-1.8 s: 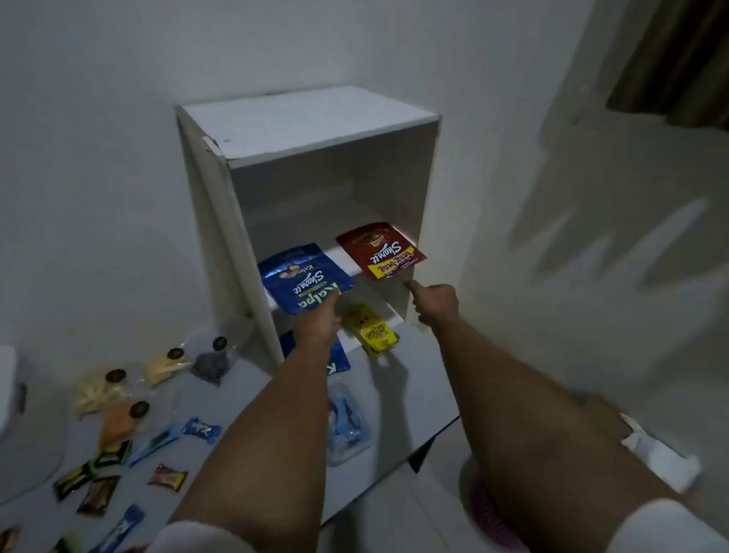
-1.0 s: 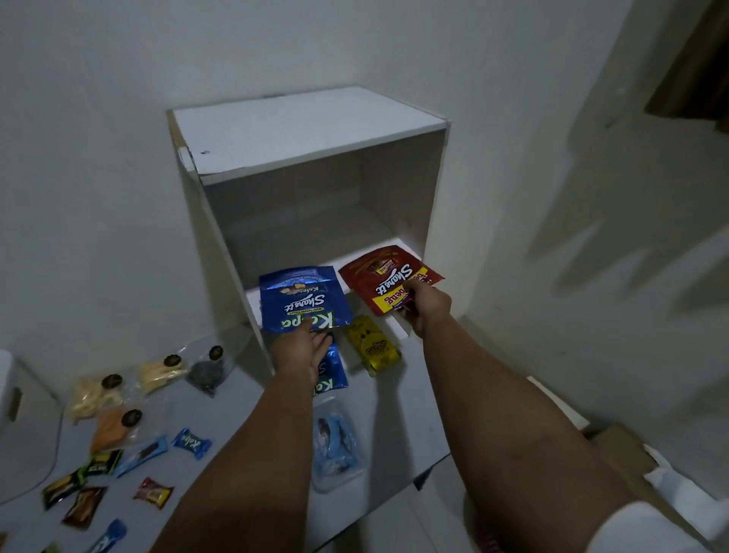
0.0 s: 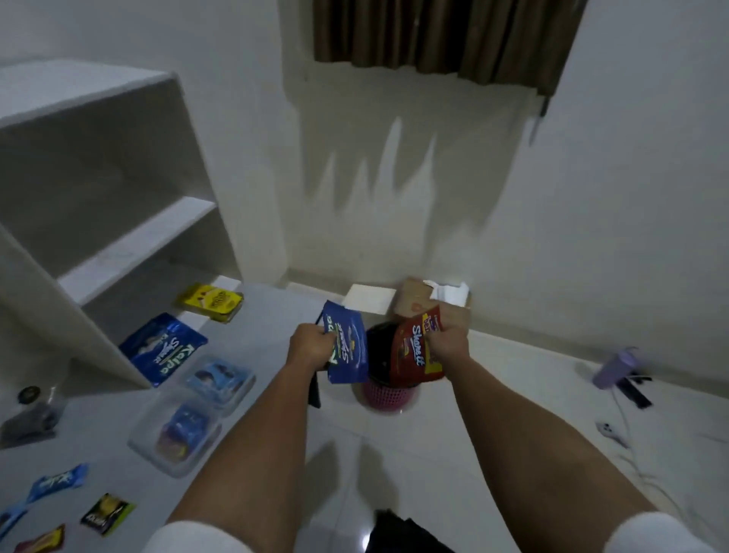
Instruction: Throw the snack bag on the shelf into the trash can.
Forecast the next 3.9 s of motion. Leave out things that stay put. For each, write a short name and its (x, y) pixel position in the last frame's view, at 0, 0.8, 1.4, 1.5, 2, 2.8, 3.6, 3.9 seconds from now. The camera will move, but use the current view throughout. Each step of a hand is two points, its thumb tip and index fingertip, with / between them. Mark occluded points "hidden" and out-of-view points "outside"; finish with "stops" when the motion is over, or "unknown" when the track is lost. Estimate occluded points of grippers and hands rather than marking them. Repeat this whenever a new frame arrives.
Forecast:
blue Kalpa snack pouch: (345, 342) (378, 380) (377, 364) (377, 361) (377, 361) hidden hidden hidden
red Share It snack pouch: (416, 348) (420, 375) (397, 369) (389, 377) stops
left hand: (333, 335)/(335, 346) (382, 317)/(382, 324) (392, 296)/(391, 308) (385, 294)/(382, 309) (308, 273)/(304, 296) (179, 314)/(178, 329) (184, 345)/(139, 362) (191, 344)/(139, 355)
right hand: (430, 336)/(427, 339) (427, 315)/(423, 321) (411, 299)/(410, 303) (406, 295)/(406, 300) (345, 275)/(347, 287) (230, 273)/(236, 279) (204, 297)/(222, 287) (215, 301)/(226, 290)

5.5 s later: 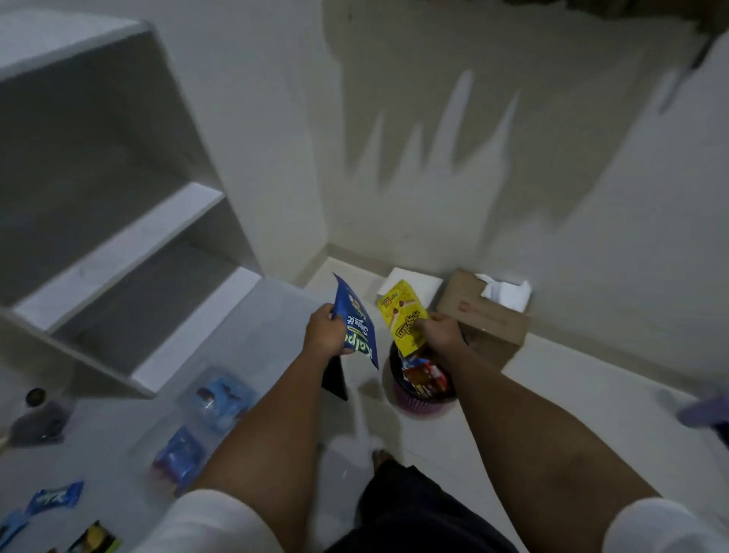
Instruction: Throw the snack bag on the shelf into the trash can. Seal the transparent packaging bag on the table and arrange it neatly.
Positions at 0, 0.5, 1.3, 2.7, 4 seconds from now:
blue Kalpa snack pouch: (354, 322) (441, 344) hidden hidden hidden
yellow snack pouch: (403, 316) (495, 349) hidden hidden hidden
left hand: (341, 321)/(346, 316) (429, 339)/(430, 339) (437, 311)/(420, 316) outside outside
right hand: (413, 328)/(412, 325) (504, 355)/(503, 357) (462, 318)/(467, 322) (92, 548)/(94, 537) outside

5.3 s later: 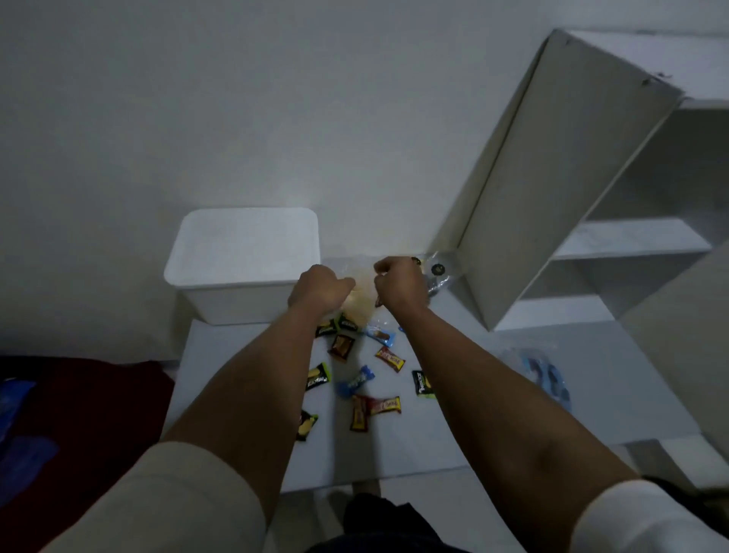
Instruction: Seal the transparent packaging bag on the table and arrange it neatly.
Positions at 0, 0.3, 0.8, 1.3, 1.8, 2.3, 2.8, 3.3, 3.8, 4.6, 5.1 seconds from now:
clear bag of yellow sticks: (359, 296) (337, 329) (309, 374) (330, 404) (393, 387) (489, 350) (522, 330) (525, 329) (523, 336) (485, 331) (428, 336)
left hand: (350, 283)/(340, 300) (315, 281)/(308, 289) (293, 289)/(296, 291) (329, 306)/(333, 319) (391, 305)/(389, 324) (460, 289)/(461, 298) (474, 278)/(469, 284) (456, 276)/(465, 286) (448, 285)/(455, 294) (427, 279)/(433, 290) (394, 273)/(396, 289)
right hand: (383, 278)/(376, 267) (360, 290)/(349, 287) (332, 300)/(332, 302) (363, 325)/(362, 318) (405, 317)/(402, 319) (477, 296)/(476, 295) (501, 281)/(505, 282) (502, 276)/(493, 277) (493, 286)/(494, 290) (463, 286)/(469, 288) (438, 288)/(457, 294)

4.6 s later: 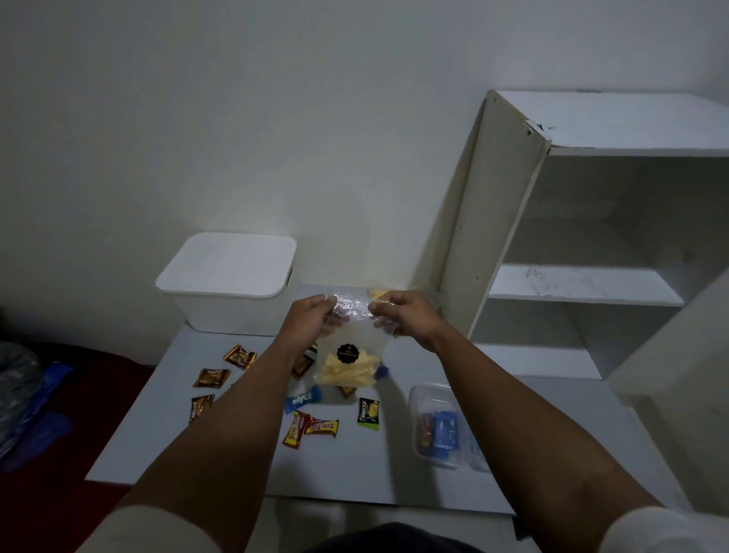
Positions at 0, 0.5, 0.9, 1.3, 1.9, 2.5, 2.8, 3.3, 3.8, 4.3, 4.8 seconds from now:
clear bag of yellow sticks: (350, 345) (312, 344) (285, 352) (283, 357) (297, 343) (282, 340) (286, 336) (291, 336) (286, 316) (283, 311) (286, 318)
left hand: (335, 299)/(343, 311) (308, 292)/(311, 307) (279, 300)/(287, 310) (294, 316)/(295, 321) (292, 291)/(283, 312) (284, 296)/(281, 310) (281, 288)/(282, 305) (279, 295)/(277, 305) (282, 288)/(280, 304) (275, 288)/(273, 302) (283, 295)/(279, 311)
right hand: (369, 309)/(374, 312) (343, 308)/(353, 314) (319, 316)/(320, 321) (306, 324)/(305, 330) (308, 309)/(308, 319) (284, 306)/(287, 312) (283, 298)/(286, 310) (291, 300)/(289, 309) (294, 285)/(295, 291) (285, 305)/(286, 302) (295, 292)/(292, 300)

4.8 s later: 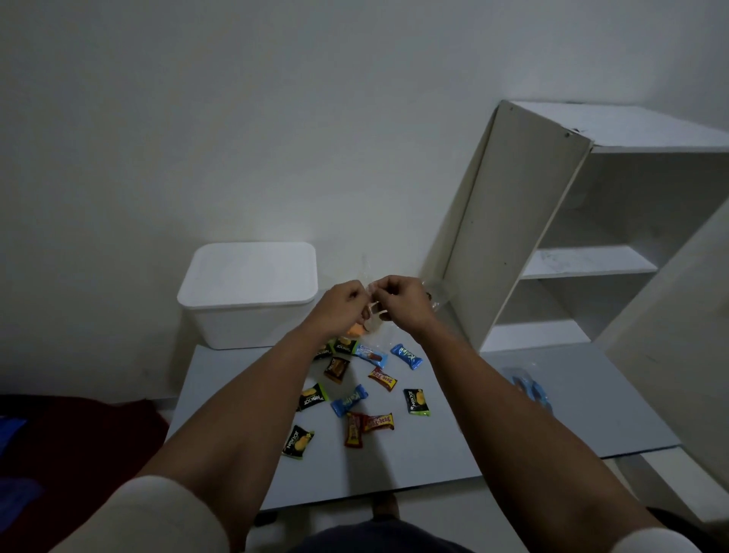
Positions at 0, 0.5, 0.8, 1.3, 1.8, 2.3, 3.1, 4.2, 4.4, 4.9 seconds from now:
clear bag of yellow sticks: (369, 314) (369, 324) (369, 319) (371, 295) (348, 281) (337, 278) stops
clear bag of orange snacks: (357, 331) (357, 331) (357, 331) (357, 331) (357, 331) (357, 331) (367, 325) (385, 360) (378, 376) (435, 382)
left hand: (367, 291)/(366, 306) (358, 291)/(363, 304) (356, 298)/(361, 290) (350, 279)/(354, 281) (344, 286)/(339, 289) (341, 286)/(324, 280) (357, 321)/(355, 326) (375, 340)/(371, 356) (387, 345)/(386, 366) (437, 351)/(429, 343)
right hand: (376, 288)/(372, 295) (373, 285)/(368, 295) (381, 279)/(372, 287) (391, 294)/(387, 293) (368, 281)/(361, 279) (367, 282)/(364, 280) (390, 321)/(394, 320) (396, 337)/(396, 330) (393, 356)/(399, 351) (456, 355)/(451, 361)

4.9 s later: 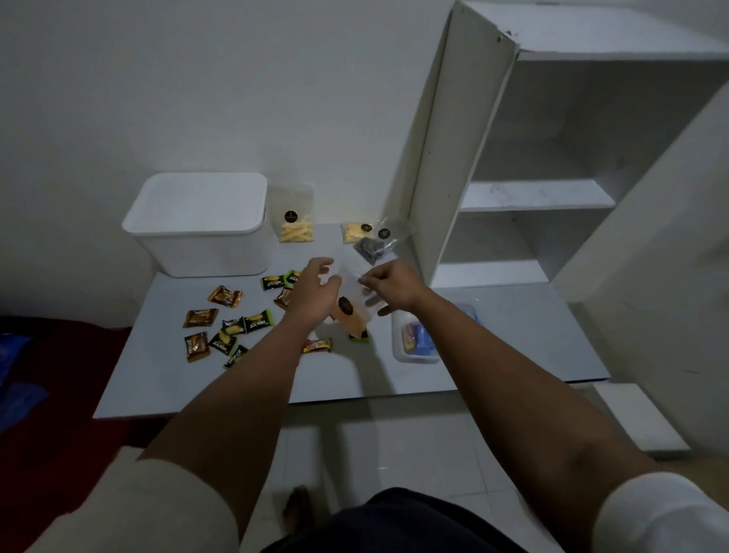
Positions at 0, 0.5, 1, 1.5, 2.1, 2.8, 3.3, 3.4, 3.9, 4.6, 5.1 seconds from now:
clear bag of orange snacks: (351, 307) (391, 324) (396, 315) (376, 310) (321, 264) (276, 245) (268, 255) (265, 255) (258, 251) (256, 256) (271, 252)
left hand: (341, 274)/(339, 267) (381, 286)/(380, 294) (384, 277)/(393, 288) (372, 271)/(374, 277) (302, 228)/(312, 241) (267, 211)/(275, 221) (264, 221)/(268, 225) (264, 221)/(268, 227) (242, 214)/(252, 227) (257, 222)/(257, 225) (259, 213)/(271, 226)
right hand: (364, 280)/(362, 286) (407, 283)/(406, 287) (416, 281)/(413, 283) (389, 276)/(389, 277) (342, 232)/(347, 237) (287, 214)/(288, 220) (274, 222)/(283, 232) (273, 223)/(282, 232) (265, 222)/(271, 230) (279, 224)/(279, 233) (280, 220)/(284, 227)

